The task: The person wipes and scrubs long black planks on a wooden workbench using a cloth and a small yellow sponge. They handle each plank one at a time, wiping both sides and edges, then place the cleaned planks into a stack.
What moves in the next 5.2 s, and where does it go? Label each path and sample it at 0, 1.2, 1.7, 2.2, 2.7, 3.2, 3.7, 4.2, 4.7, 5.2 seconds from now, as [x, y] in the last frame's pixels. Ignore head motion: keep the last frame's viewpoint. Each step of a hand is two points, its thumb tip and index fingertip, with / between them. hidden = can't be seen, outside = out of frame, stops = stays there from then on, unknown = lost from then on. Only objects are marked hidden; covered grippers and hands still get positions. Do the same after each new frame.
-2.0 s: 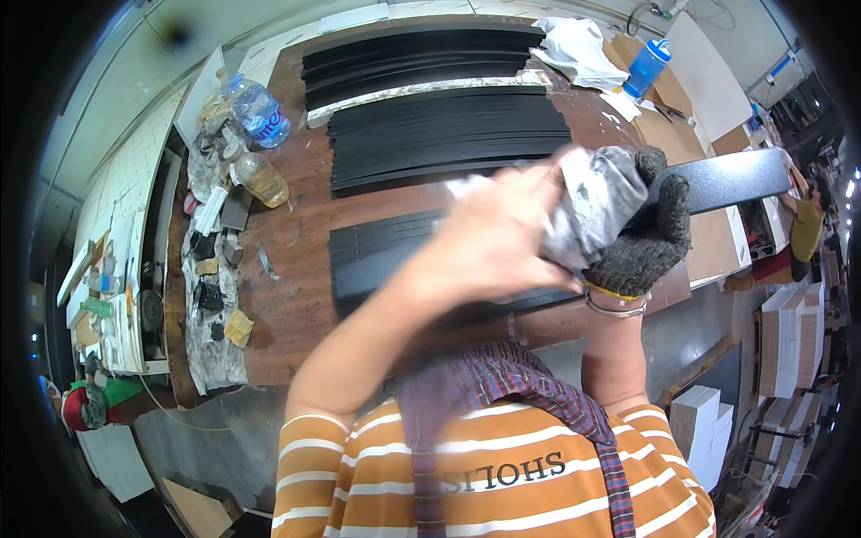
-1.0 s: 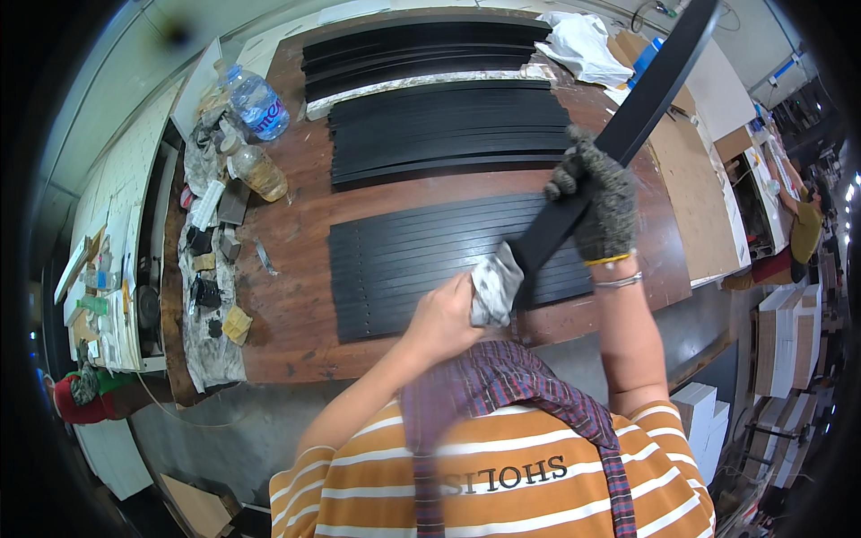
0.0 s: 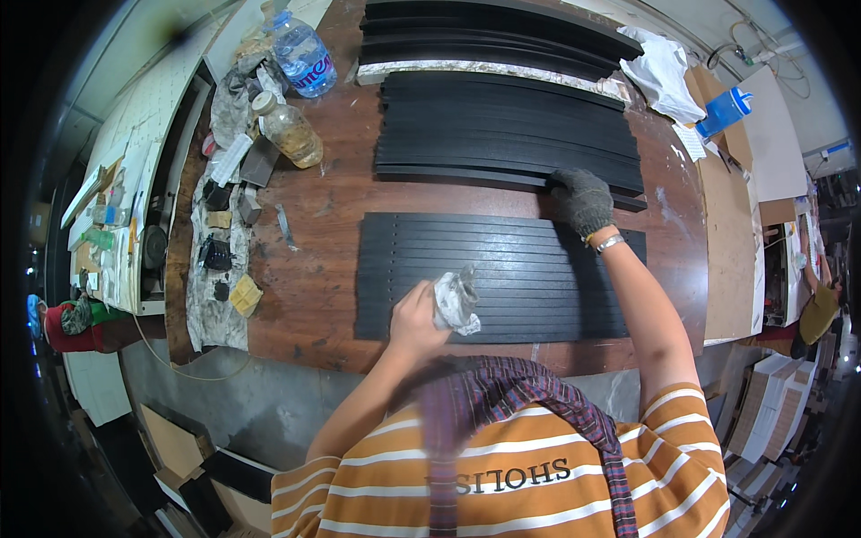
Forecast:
stained white cloth: [456, 303] [498, 250] [553, 308] [466, 235] [622, 279] [369, 214] [575, 304] [537, 297] [545, 191] [432, 309]
long black plank: [511, 183] [579, 236] stops
long black plank: [500, 219] [535, 291] [498, 269] [533, 221] [674, 343] [672, 339] [667, 352] [701, 270] [628, 270] [660, 214]
left hand: [456, 311]/[445, 284] [470, 253]/[481, 223] [533, 345]/[554, 319] [469, 209]/[465, 193] [581, 316]/[581, 291] [365, 228]/[361, 219] [535, 335]/[556, 291] [518, 329]/[515, 301] [548, 262]/[520, 193] [409, 304]/[408, 294]
right hand: [558, 192]/[553, 178] [582, 333]/[587, 304] [553, 353]/[568, 325] [552, 344]/[587, 312] [731, 301]/[720, 271] [790, 366]/[782, 354] [787, 346]/[773, 335] [655, 238]/[643, 224] [665, 224]/[596, 196] [631, 209]/[624, 203]

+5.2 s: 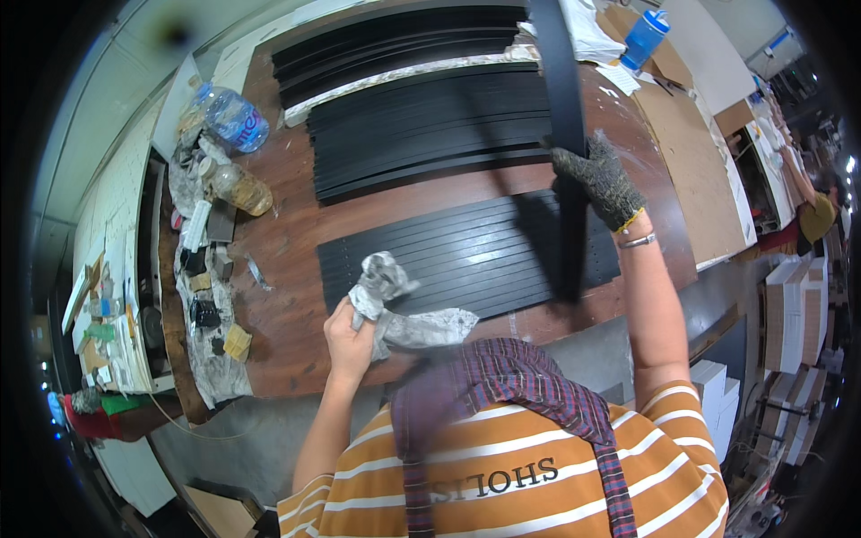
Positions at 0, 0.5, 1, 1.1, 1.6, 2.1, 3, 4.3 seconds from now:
stained white cloth: [397, 307] [402, 295] [403, 295] [402, 294] [369, 277] [282, 215] [405, 239] [496, 244]
long black plank: [568, 141] [457, 180] [450, 174] stops
long black plank: [451, 211] [451, 211] [451, 211] [451, 211] [463, 215] [450, 263] [436, 184] [583, 250]
left hand: [374, 308]/[371, 299] [391, 305]/[375, 297] [387, 311]/[373, 299] [386, 312]/[373, 298] [372, 280]/[353, 258] [268, 232]/[262, 211] [408, 223]/[400, 201] [475, 290]/[472, 250]
right hand: [552, 152]/[548, 151] [491, 186]/[486, 171] [502, 206]/[510, 203] [504, 206]/[511, 204] [508, 226]/[511, 199] [571, 313]/[575, 282] [517, 314]/[541, 278] [724, 222]/[697, 197]

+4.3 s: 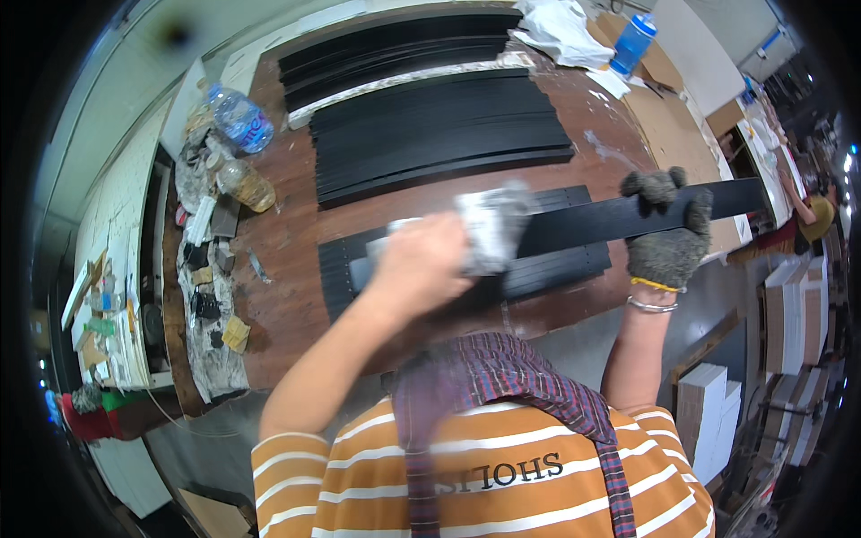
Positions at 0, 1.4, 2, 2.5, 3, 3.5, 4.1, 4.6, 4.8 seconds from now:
stained white cloth: [484, 231] [405, 268] [367, 270] [367, 272] [357, 268] [466, 233] [507, 249] [436, 198] [501, 165]
long black plank: [565, 229] [596, 187] [442, 184] stops
long black plank: [437, 215] [437, 215] [437, 215] [437, 215] [447, 209] [445, 245] [426, 239] [407, 167] [415, 113]
left hand: [465, 276]/[462, 236] [404, 285]/[394, 260] [372, 299]/[353, 282] [373, 305]/[351, 285] [360, 288]/[338, 275] [438, 250]/[447, 225] [468, 280]/[499, 264] [430, 199]/[419, 172] [472, 176]/[467, 138]
right hand: [704, 199]/[676, 177] [612, 146]/[598, 157] [477, 195]/[476, 178] [485, 203]/[492, 200] [484, 204]/[491, 192] [504, 264]/[502, 229] [512, 305]/[529, 267] [483, 283]/[513, 244] [452, 271]/[467, 230]

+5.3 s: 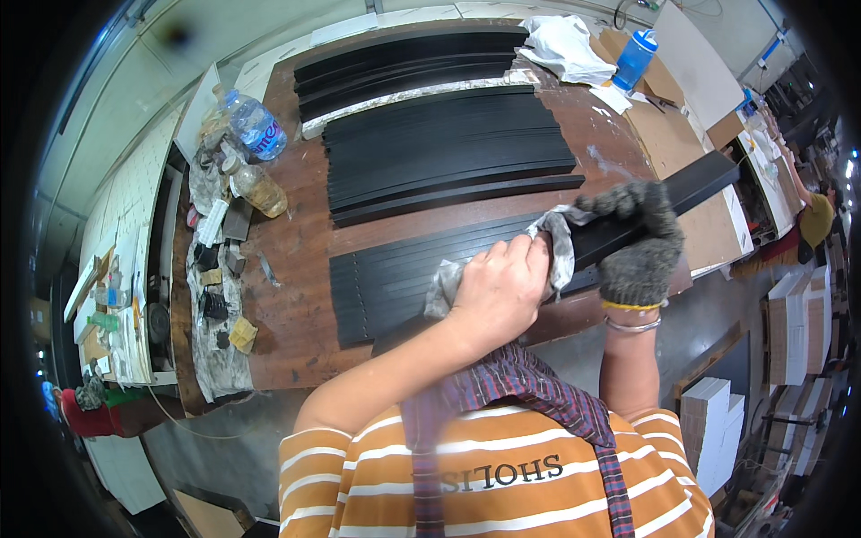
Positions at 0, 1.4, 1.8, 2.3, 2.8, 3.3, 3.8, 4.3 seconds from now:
stained white cloth: [549, 249] [449, 307] [364, 305] [332, 270] [347, 291] [442, 231] [281, 214] [332, 186]
long black plank: [585, 242] [608, 179] [477, 199] [451, 197] [458, 193] stops
long black plank: hidden [458, 232] [458, 232] [458, 232] [457, 236] [449, 251] [460, 252] [454, 261]
left hand: [528, 280]/[537, 244] [448, 322]/[445, 307] [362, 315]/[359, 304] [282, 279]/[309, 254] [347, 323]/[345, 291] [443, 283]/[465, 239] [277, 232]/[249, 196] [318, 184]/[304, 162]
right hand: [656, 185]/[638, 194] [597, 148]/[585, 137] [506, 213]/[503, 193] [474, 200]/[477, 193] [505, 221]/[512, 218] [494, 263]/[503, 244] [530, 302]/[537, 270] [507, 307]/[517, 275]

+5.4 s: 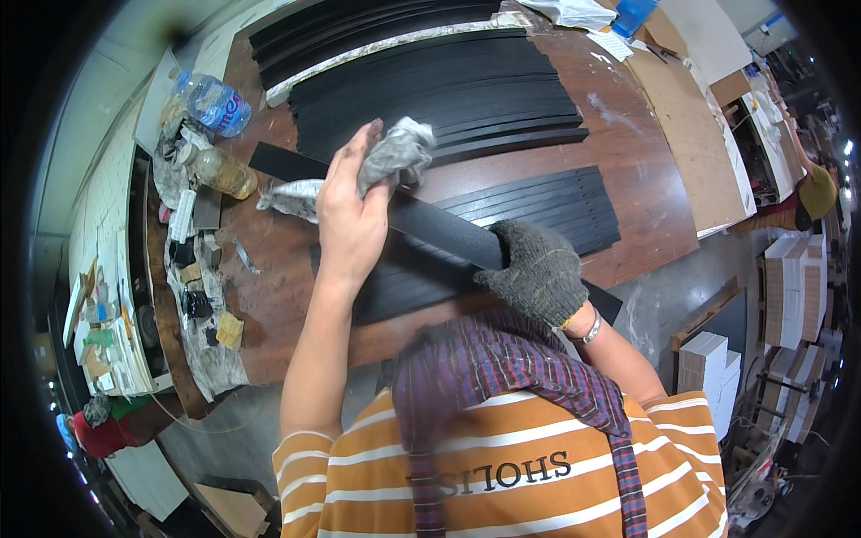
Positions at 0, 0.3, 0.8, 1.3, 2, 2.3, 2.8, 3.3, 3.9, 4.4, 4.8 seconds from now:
stained white cloth: [387, 159] [429, 195] [346, 215] [325, 151] [486, 155] [456, 186] [630, 199] [341, 269] [445, 281] [333, 323] [347, 316]
long black plank: [430, 226] [423, 211] [462, 207] [452, 243] [555, 114] [617, 182] [679, 205] [614, 202] [641, 132] [455, 177] [438, 166]
left hand: [398, 185]/[398, 125] [423, 219]/[446, 199] [310, 207]/[301, 166] [325, 179]/[346, 152] [477, 207]/[483, 146] [444, 195]/[445, 156] [588, 266]/[620, 132] [344, 242]/[332, 223] [459, 282]/[452, 252] [318, 309]/[312, 295] [335, 303]/[327, 289]
right hand: [486, 275]/[497, 237] [492, 287]/[506, 241] [527, 284]/[545, 257] [520, 317]/[537, 286] [618, 158]/[614, 119] [747, 171]/[716, 160] [732, 167]/[691, 149] [780, 226]/[763, 207] [615, 126]/[605, 101] [504, 184]/[499, 164] [504, 152]/[507, 146]

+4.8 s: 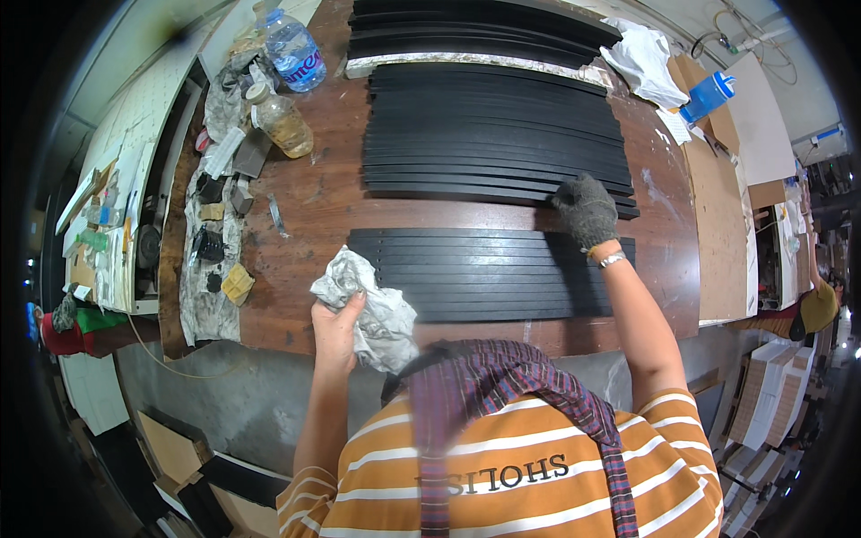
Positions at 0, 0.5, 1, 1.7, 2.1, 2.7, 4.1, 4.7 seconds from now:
stained white cloth: [369, 309] [368, 282] [515, 257] [487, 251] [404, 209] [304, 236] stops
long black plank: [490, 233] [495, 223] [479, 260] [500, 269] [476, 283] [452, 263] [407, 259] [394, 266]
small metal blade: [276, 215] [276, 215] [276, 215] [276, 215] [276, 215] [276, 215] [276, 215] [262, 237]
left hand: [361, 294]/[356, 277] [358, 270]/[350, 247] [478, 274]/[523, 246] [458, 263]/[489, 242] [393, 239]/[372, 209] [383, 241]/[372, 231] [280, 213]/[274, 211] [267, 243]/[267, 237]
right hand: [557, 201]/[561, 196] [545, 213]/[557, 206] [548, 307]/[557, 270] [557, 350]/[578, 318] [530, 366]/[549, 342] [523, 359]/[544, 329] [497, 341]/[518, 308] [488, 354]/[502, 312]

